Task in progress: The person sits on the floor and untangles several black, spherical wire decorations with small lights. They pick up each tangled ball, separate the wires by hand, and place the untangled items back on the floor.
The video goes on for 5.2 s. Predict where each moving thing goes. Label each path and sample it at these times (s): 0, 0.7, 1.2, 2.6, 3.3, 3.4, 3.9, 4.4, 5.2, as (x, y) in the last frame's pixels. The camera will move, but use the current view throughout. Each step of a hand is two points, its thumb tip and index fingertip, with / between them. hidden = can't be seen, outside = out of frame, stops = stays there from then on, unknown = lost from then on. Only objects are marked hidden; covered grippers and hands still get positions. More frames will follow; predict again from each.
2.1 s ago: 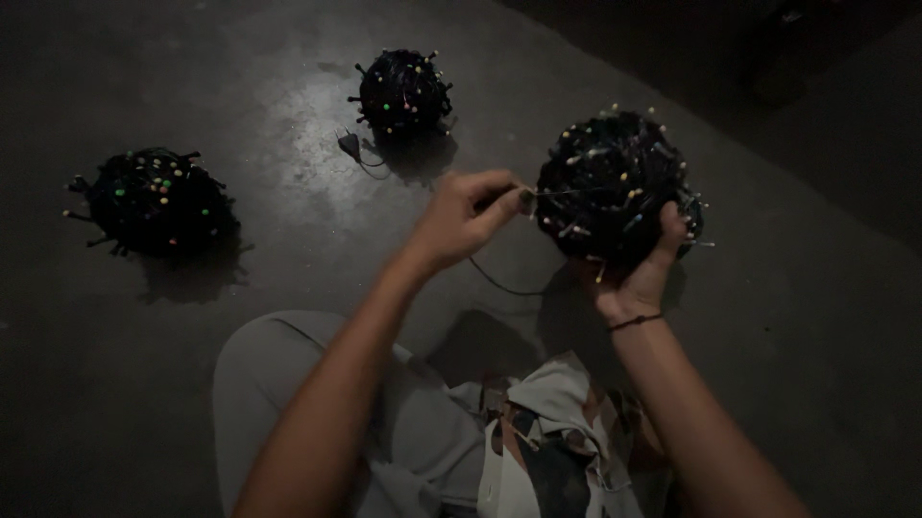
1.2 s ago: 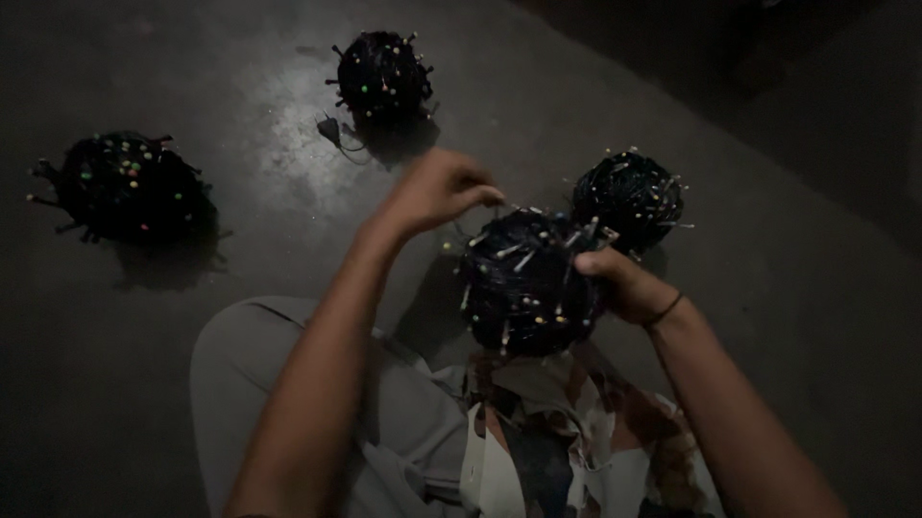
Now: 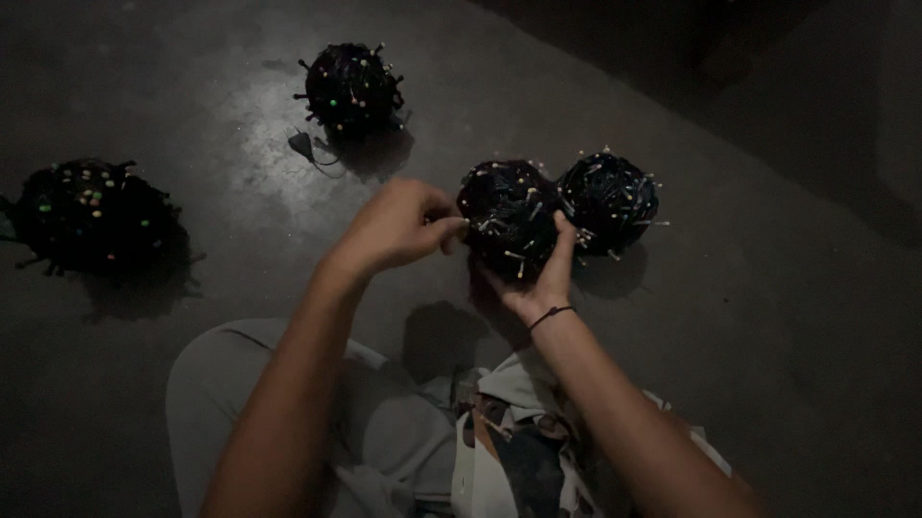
large black string-light ball with pale bulbs: (510, 219) (496, 212) (495, 208) (488, 235) stops
left hand: (457, 226)/(457, 228) (441, 220)/(438, 210) (459, 201)/(464, 202) (481, 232)/(464, 209) (474, 224)/(460, 207) (474, 224)/(460, 208) (476, 214)/(458, 205) (474, 214)/(458, 201) (469, 227)/(459, 210)
right hand: (562, 214)/(514, 215) (495, 239)/(564, 173) (497, 250)/(516, 165) (521, 211)/(513, 201) (515, 221)/(514, 199) (515, 221)/(514, 199) (513, 222)/(509, 208) (514, 227)/(517, 214) (507, 209)/(515, 200)

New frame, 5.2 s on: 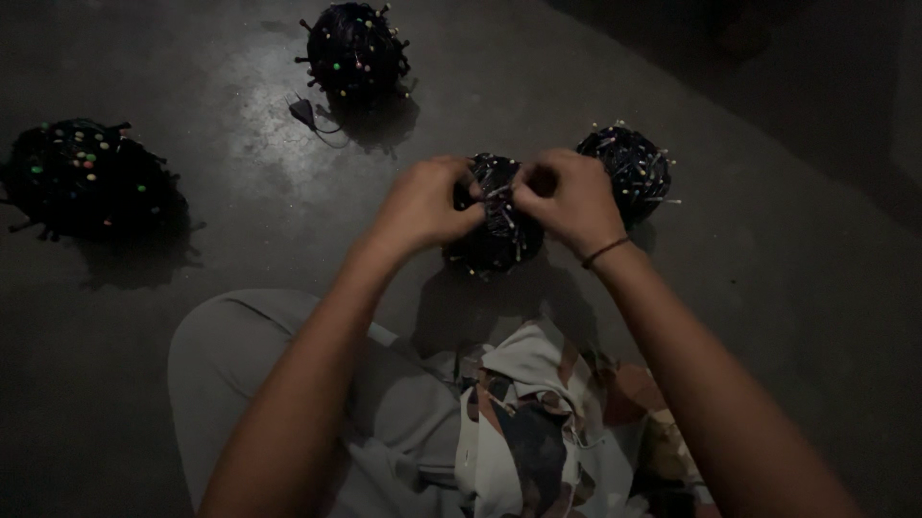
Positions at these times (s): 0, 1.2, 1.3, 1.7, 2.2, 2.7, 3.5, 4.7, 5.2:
left hand: (477, 207)/(467, 188) (492, 194)/(483, 187) (488, 196)/(488, 181) (481, 195)/(489, 176) (480, 169)/(468, 157) (475, 162)/(468, 150) (477, 157)/(468, 148) (529, 240)/(497, 145) (517, 247)/(482, 148)
right hand: (517, 189)/(525, 180) (511, 200)/(522, 190) (513, 198)/(522, 187) (515, 194)/(522, 180) (509, 215)/(528, 149) (503, 232)/(513, 180) (498, 234)/(516, 187) (534, 174)/(535, 179) (516, 192)/(524, 191)

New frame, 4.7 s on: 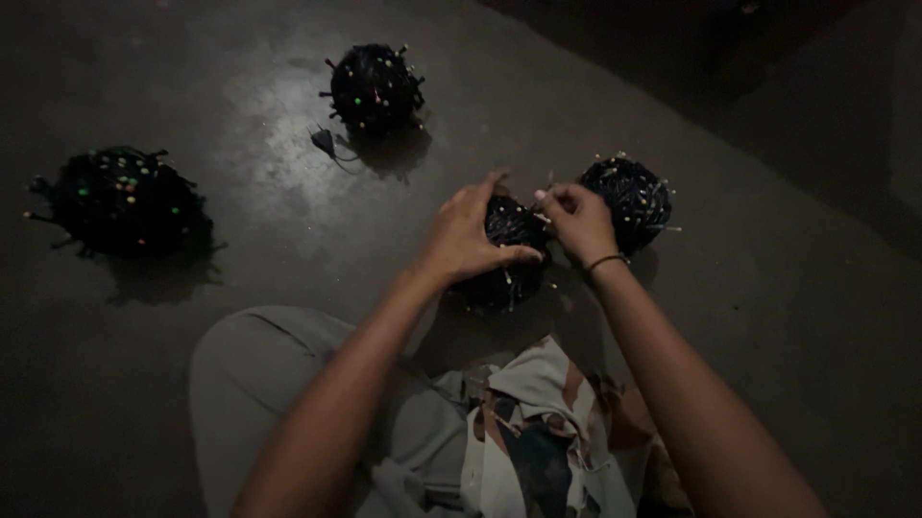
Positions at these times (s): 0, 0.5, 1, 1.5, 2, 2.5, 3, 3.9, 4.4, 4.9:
large black string-light ball with pale bulbs: (500, 252) (500, 247) (509, 202) (499, 199) (498, 199) (490, 197) stops
black string-light ball with multicolored bulbs: (122, 203) (122, 203) (122, 203) (122, 203) (122, 203) (122, 203) (122, 203) (203, 194) (336, 201) (373, 200)
left hand: (536, 261)/(505, 169) (524, 267)/(491, 171) (502, 240)/(465, 146) (496, 219)/(461, 151) (499, 216)/(459, 136) (503, 223)/(484, 148) (493, 207)/(463, 138) (227, 146)/(161, 142) (372, 133)/(317, 68) (363, 160)/(357, 147)
right hand: (540, 196)/(541, 201) (523, 214)/(530, 213) (542, 171)/(532, 175) (531, 166)/(565, 155) (526, 168)/(563, 144) (524, 183)/(538, 160) (527, 196)/(544, 150) (553, 214)/(589, 173) stops

